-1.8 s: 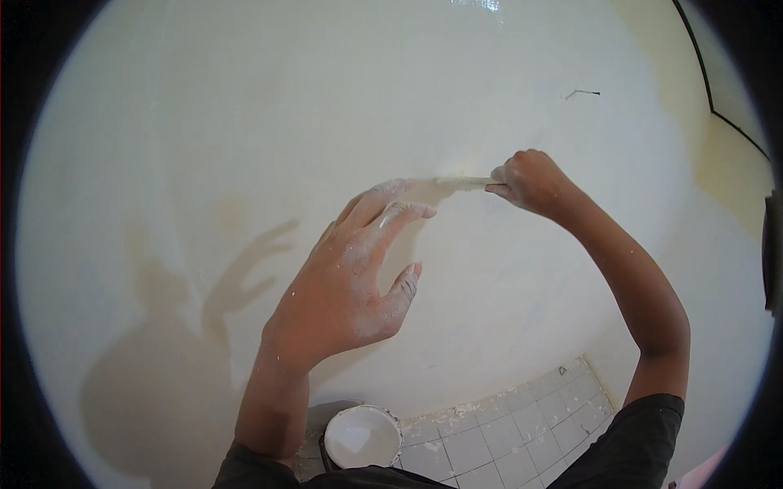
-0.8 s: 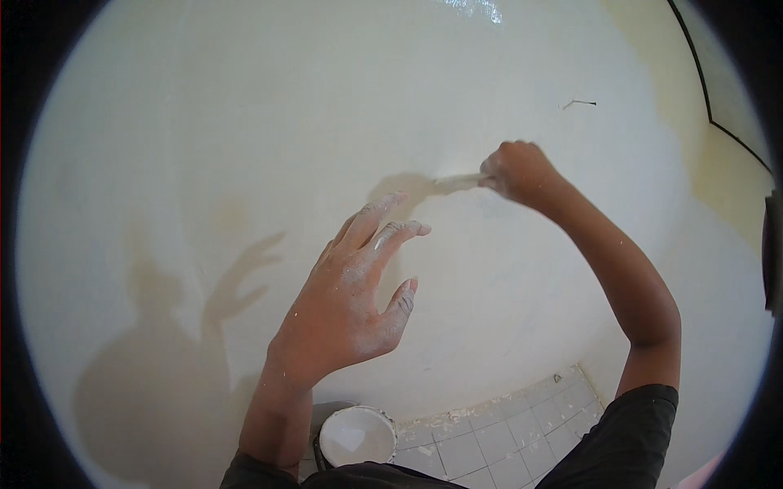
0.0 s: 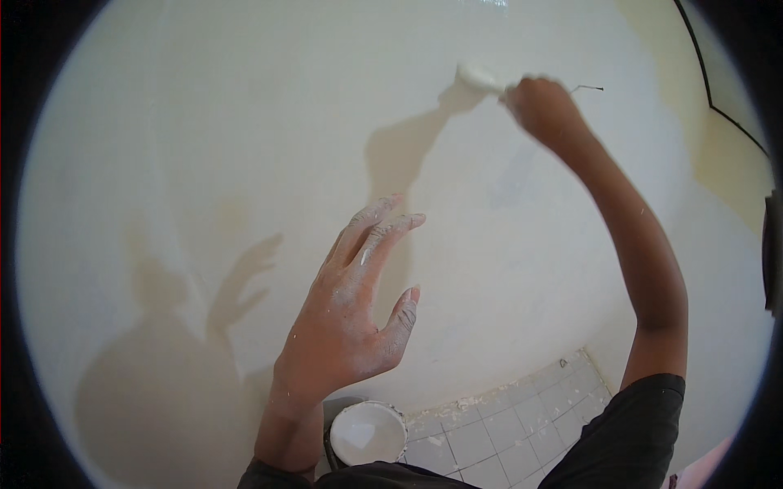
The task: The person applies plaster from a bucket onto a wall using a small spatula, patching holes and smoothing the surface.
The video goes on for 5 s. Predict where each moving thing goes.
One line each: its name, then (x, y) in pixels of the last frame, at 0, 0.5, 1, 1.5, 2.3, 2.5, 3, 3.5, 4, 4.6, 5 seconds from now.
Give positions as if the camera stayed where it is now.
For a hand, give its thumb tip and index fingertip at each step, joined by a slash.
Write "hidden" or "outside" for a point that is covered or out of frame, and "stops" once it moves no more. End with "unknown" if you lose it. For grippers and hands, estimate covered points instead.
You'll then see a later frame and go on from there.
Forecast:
white paint-coated brush: (492, 86) (487, 121) (469, 122) (468, 169) (448, 212) (470, 135) outside (455, 142) outside (440, 193) (505, 37)
left hand: (405, 294)/(420, 226) (412, 319)/(426, 259) (396, 329)/(408, 275) (381, 339)/(392, 289) (378, 328)/(389, 276) (374, 322)/(386, 268) unknown
right hand: (503, 101)/(519, 102) (503, 116)/(515, 109) (479, 151)/(486, 153) (481, 168)/(495, 162) (463, 216)/(476, 212) (485, 133)/(499, 128) outside (472, 137)/(483, 130) outside (459, 185)/(472, 182) (512, 60)/(524, 63)

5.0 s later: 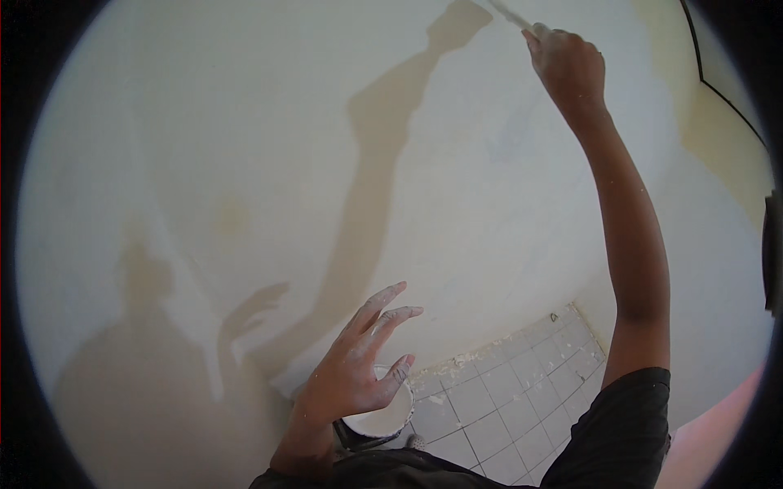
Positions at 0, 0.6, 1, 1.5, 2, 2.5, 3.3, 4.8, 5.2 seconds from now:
white paint-coated brush: (516, 20) (417, 302) (392, 388) (370, 405) (369, 397) (370, 391) (369, 389) (365, 384) (377, 350)
left hand: (410, 360)/(419, 314) (390, 387)/(396, 363) (364, 416)/(359, 404) (351, 423)/(348, 414) (355, 415)/(354, 409) (360, 416)/(360, 408) (360, 420)/(360, 413) (352, 416)/(351, 412) (387, 369)/(388, 373)
right hand: (523, 46)/(535, 49) (422, 304)/(434, 303) (398, 389)/(402, 397) (373, 408)/(372, 414) (374, 396)/(370, 400) (372, 391)/(368, 393) (370, 389)/(366, 391) (378, 390)/(373, 394) (400, 365)/(388, 367)

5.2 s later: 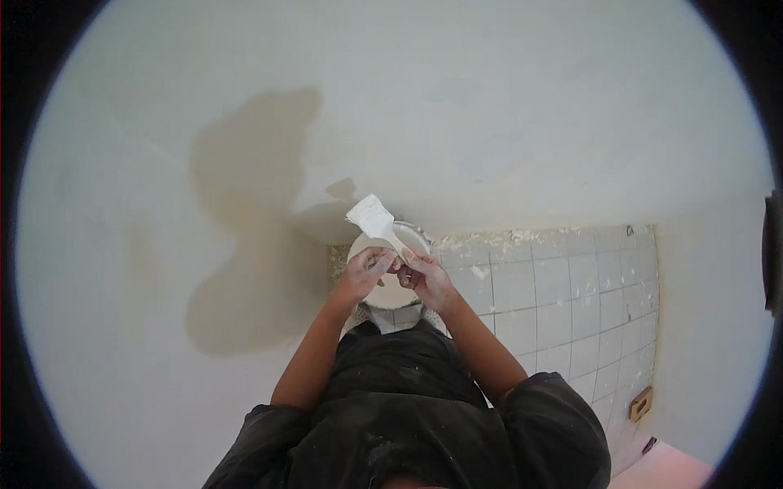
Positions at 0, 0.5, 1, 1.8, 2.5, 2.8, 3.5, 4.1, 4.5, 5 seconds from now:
white paint-coated brush: (385, 231) (417, 221) (433, 220) (438, 219) (470, 186) (509, 156) hidden hidden outside hidden
left hand: (389, 258)/(393, 260) (418, 242)/(419, 240) (437, 242)/(439, 237) (448, 239)/(452, 244) (422, 266)/(422, 260) (403, 245)/(406, 235) (339, 236)/(346, 209) (329, 227)/(335, 207) (314, 213)/(317, 188) (296, 170)/(289, 120)
right hand: (409, 253)/(395, 252) (438, 256)/(421, 249) (454, 255)/(436, 244) (448, 256)/(435, 263) (496, 200)/(482, 204) (537, 162)/(523, 157) unknown

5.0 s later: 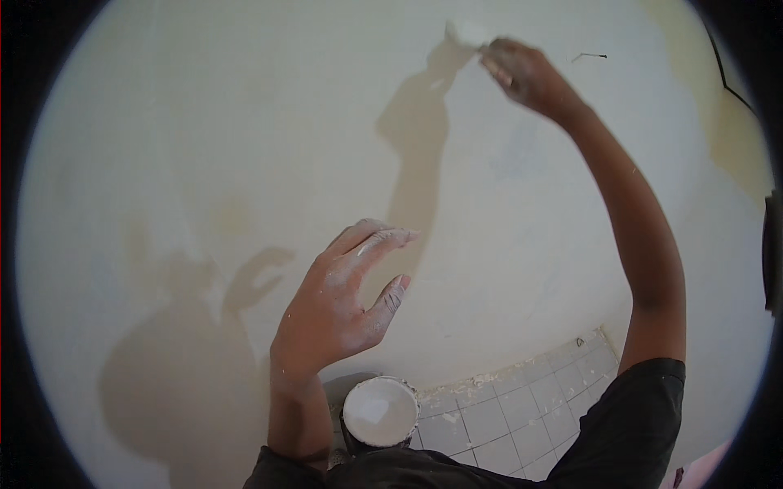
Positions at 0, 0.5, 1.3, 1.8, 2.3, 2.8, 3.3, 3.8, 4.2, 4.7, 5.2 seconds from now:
white paint-coated brush: (481, 46) (466, 121) (445, 211) (495, 10) (458, 180) (486, 43) (471, 45) (448, 139) (478, 90) (502, 18) (495, 86)
left hand: (400, 286)/(415, 246) (412, 316)/(426, 279) (413, 321)/(429, 288) (420, 326)/(434, 292) (409, 323)/(424, 289) (410, 330)/(423, 293) (398, 328)/(409, 293) (404, 329)/(420, 298) (404, 328)/(420, 298) (397, 323)/(415, 293) (397, 229)/(424, 175)
right hand: (488, 64)/(481, 50) (481, 127)/(469, 123) (461, 216)/(449, 209) (499, 21)/(490, 14) (474, 198)/(459, 185) (497, 47)/(488, 37) (489, 73)/(472, 53) (466, 160)/(452, 149) (498, 92)/(483, 81) (523, 36)/(509, 19) (511, 94)/(499, 85)

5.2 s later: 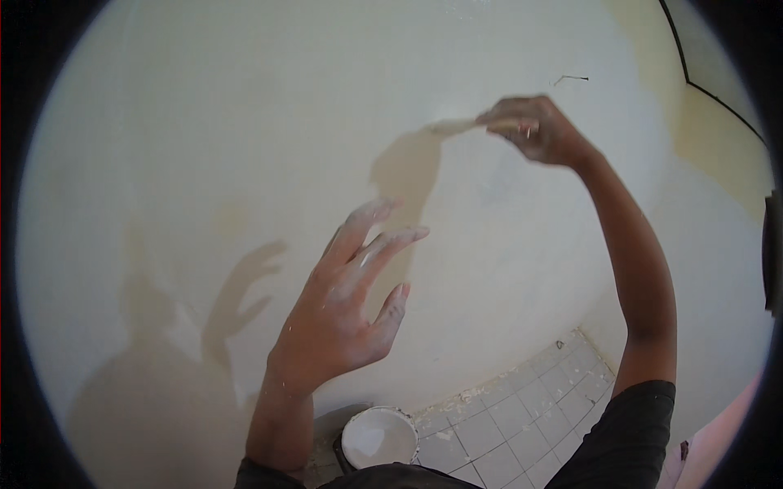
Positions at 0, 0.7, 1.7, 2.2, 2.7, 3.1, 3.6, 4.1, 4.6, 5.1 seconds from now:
white paint-coated brush: (476, 123) (481, 111) (464, 137) (430, 262) (478, 71) (428, 239) (473, 132) (443, 252) (469, 114) (421, 214)
left hand: (395, 289)/(420, 235) (390, 274)/(395, 213) (423, 339)/(424, 292) (434, 358)/(436, 315) (449, 366)/(452, 325) (446, 376)/(448, 338) (449, 378)/(451, 341) (422, 366)/(428, 323) (423, 378)/(424, 335) (429, 360)/(431, 318)
right hand: (492, 131)/(480, 122) (501, 134)/(488, 120) (470, 175)/(458, 146) (448, 274)/(437, 265) (490, 83)/(480, 74) (452, 259)/(432, 245) (483, 141)/(472, 129) (462, 269)/(443, 254) (481, 124)/(470, 109) (439, 245)/(423, 231)

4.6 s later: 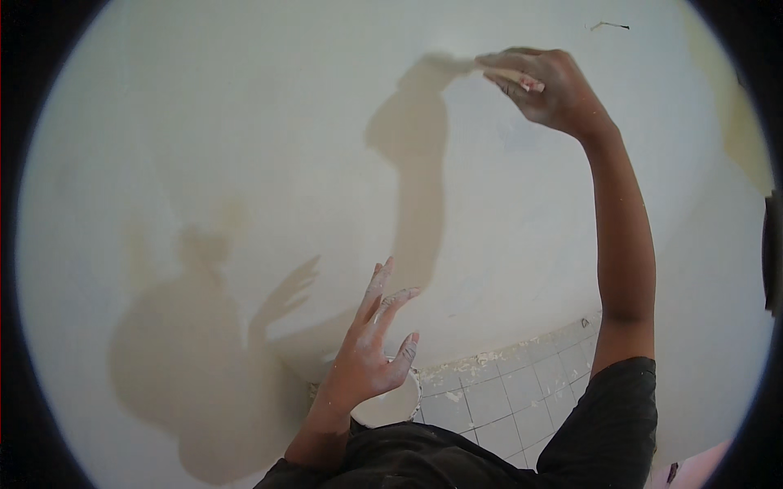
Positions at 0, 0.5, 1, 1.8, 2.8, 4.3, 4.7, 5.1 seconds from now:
white paint-coated brush: (483, 70) (434, 170) (481, 51) (468, 160) (473, 205) (447, 392) (427, 404) (418, 411)
left hand: (412, 336)/(416, 294) (419, 320)/(425, 277) (424, 320)/(433, 276) (420, 320)/(429, 275) (423, 327)/(434, 286) (494, 476)/(491, 485) (565, 451)/(541, 393) (527, 460)/(512, 402)
right hand: (497, 81)/(484, 64) (451, 203)/(434, 188) (492, 61)/(477, 50) (487, 167)/(471, 160) (490, 222)/(476, 209) (458, 405)/(450, 394) (435, 411)/(429, 406) (414, 411)/(413, 410)

